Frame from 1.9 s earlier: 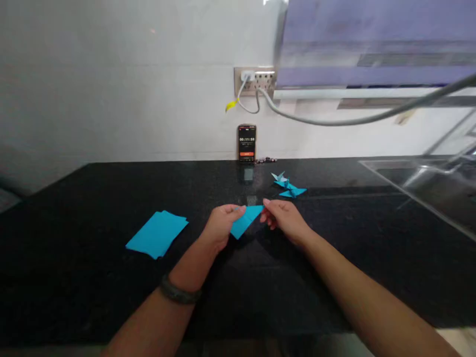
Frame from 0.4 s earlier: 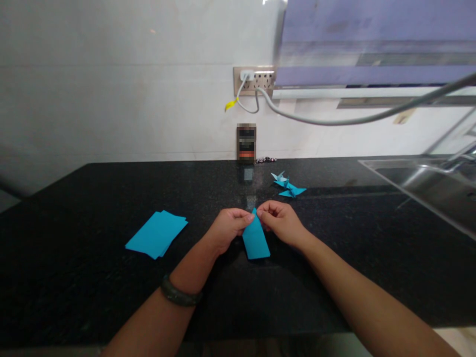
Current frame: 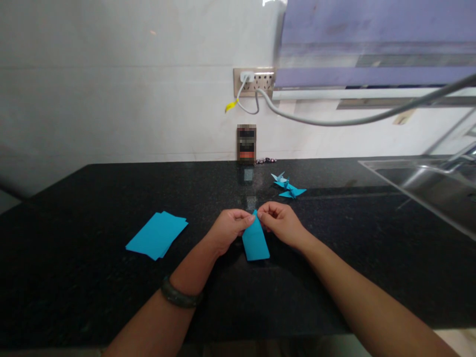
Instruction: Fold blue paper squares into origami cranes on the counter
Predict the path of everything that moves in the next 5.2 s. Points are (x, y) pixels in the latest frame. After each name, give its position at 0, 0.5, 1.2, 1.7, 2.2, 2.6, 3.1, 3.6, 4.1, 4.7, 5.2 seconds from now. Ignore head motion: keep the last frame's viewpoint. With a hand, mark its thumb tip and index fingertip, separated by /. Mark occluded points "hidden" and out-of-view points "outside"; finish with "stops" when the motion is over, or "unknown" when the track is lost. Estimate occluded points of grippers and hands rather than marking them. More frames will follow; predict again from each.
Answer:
left hand: (257, 217)/(255, 224) (259, 217)/(256, 223) (257, 218)/(257, 225) (258, 217)/(256, 223) (258, 217)/(254, 223) (257, 217)/(254, 223) (259, 218)/(258, 225) (264, 223)/(257, 230) (264, 227)/(255, 230) (265, 227)/(263, 234) (264, 231)/(260, 234)

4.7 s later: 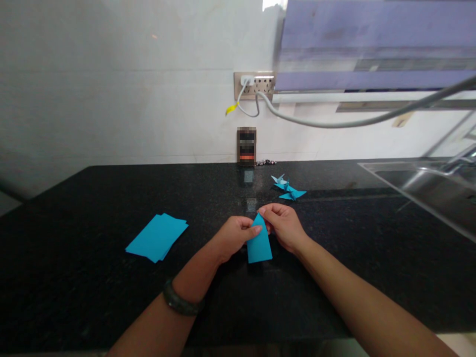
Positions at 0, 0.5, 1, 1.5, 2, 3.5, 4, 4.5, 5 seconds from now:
folded blue origami paper: (259, 241) (258, 243) (258, 243) (258, 241) (252, 232) (254, 231) (253, 232) stops
left hand: (265, 229)/(263, 236) (265, 232)/(260, 235) (263, 233)/(255, 236) (263, 232)/(256, 235) (256, 224)/(252, 227) (255, 218)/(254, 223) (256, 216)/(253, 226) (253, 213)/(251, 220) (250, 211)/(247, 215)
right hand: (259, 210)/(260, 215) (258, 210)/(260, 216) (258, 211)/(259, 217) (258, 210)/(258, 216) (257, 217)/(259, 224) (258, 221)/(261, 227) (257, 222)/(259, 229) stops

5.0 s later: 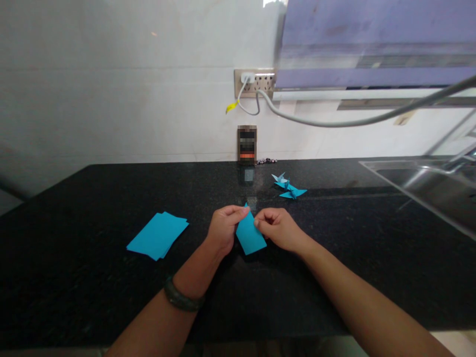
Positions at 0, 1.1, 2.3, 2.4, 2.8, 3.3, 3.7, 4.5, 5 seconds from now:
folded blue origami paper: (250, 233) (249, 235) (256, 213) (252, 209) (252, 210) (256, 220) (249, 225) stops
left hand: (251, 209)/(247, 214) (248, 209)/(247, 211) (243, 201)/(243, 209) (236, 196)/(245, 217) (250, 211)/(249, 210) (254, 216)/(256, 218) (252, 214)/(254, 217) (249, 214)/(251, 217) (245, 214)/(249, 216)
right hand: (255, 223)/(256, 229) (254, 227)/(257, 232) (262, 209)/(262, 213) (261, 213)/(254, 212) (264, 202)/(266, 198) (258, 213)/(254, 205) (260, 223)/(248, 217) (258, 231)/(244, 219) (257, 233)/(244, 222)

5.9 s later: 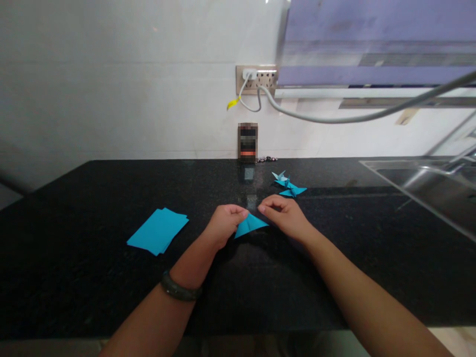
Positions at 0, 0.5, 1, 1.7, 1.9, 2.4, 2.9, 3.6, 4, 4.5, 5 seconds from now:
folded blue origami paper: (250, 224) (253, 232) (254, 233) (251, 228) (252, 229) (243, 221) (247, 227) (259, 223) (255, 221) (251, 211) (248, 214)
left hand: (252, 213)/(249, 217) (255, 220)/(255, 223) (257, 221)/(256, 225) (254, 216)/(254, 219) (254, 218)/(254, 222) (245, 209)/(242, 214) (253, 214)/(249, 218) (260, 221)/(258, 222) (264, 230)/(262, 228) (256, 216)/(255, 217) (252, 208)/(250, 210)
right hand: (259, 210)/(257, 213) (255, 223)/(258, 228) (258, 225)/(260, 230) (257, 226)/(261, 228) (259, 227)/(261, 229) (274, 213)/(273, 220) (253, 224)/(258, 228) (257, 209)/(259, 216) (256, 209)/(260, 216) (257, 208)/(262, 217) (255, 213)/(265, 222)

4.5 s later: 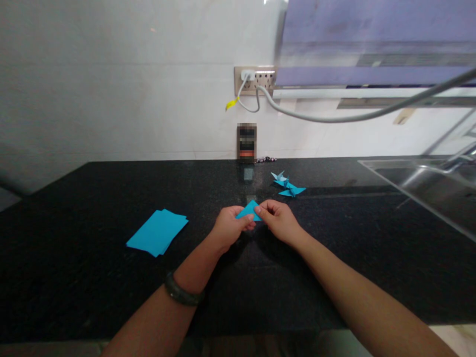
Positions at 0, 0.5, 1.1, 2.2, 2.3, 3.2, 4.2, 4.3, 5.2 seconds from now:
left hand: (255, 216)/(254, 218) (251, 209)/(249, 211) (249, 206)/(250, 210) (245, 204)/(242, 207) (246, 205)/(243, 208) (246, 202)/(242, 205) (246, 201)/(244, 211) stops
right hand: (256, 209)/(261, 217) (255, 214)/(264, 223) (255, 213)/(259, 223) (248, 221)/(251, 221) (246, 220)/(251, 220) (256, 206)/(260, 214) (260, 204)/(255, 211) (257, 206)/(255, 211) (255, 213)/(253, 213)

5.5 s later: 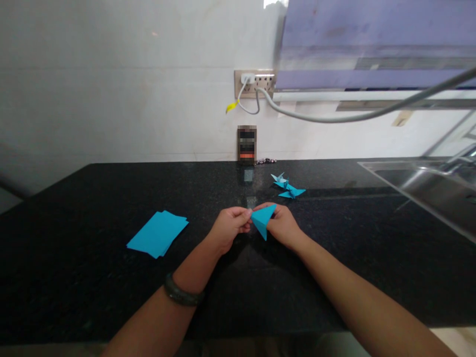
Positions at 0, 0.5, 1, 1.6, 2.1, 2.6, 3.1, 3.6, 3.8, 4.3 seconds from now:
folded blue origami paper: (263, 219) (261, 218) (261, 221) (261, 216) (256, 205) (261, 209) (260, 214) (259, 217) (258, 218) (257, 206)
left hand: (254, 210)/(253, 218) (254, 209)/(252, 224) (257, 213)/(253, 226) (254, 211)/(250, 220) (251, 207)/(250, 215) (261, 219)/(258, 224) (262, 219)/(256, 221) (255, 208)/(249, 226) (253, 209)/(249, 219) (259, 217)/(254, 227)
right hand: (256, 219)/(254, 215) (260, 219)/(254, 218) (260, 223)/(255, 219) (259, 213)/(261, 215) (265, 203)/(258, 202) (254, 213)/(261, 216) (256, 210)/(260, 220) (255, 212)/(258, 222) (253, 214)/(261, 226) (257, 209)/(258, 215)

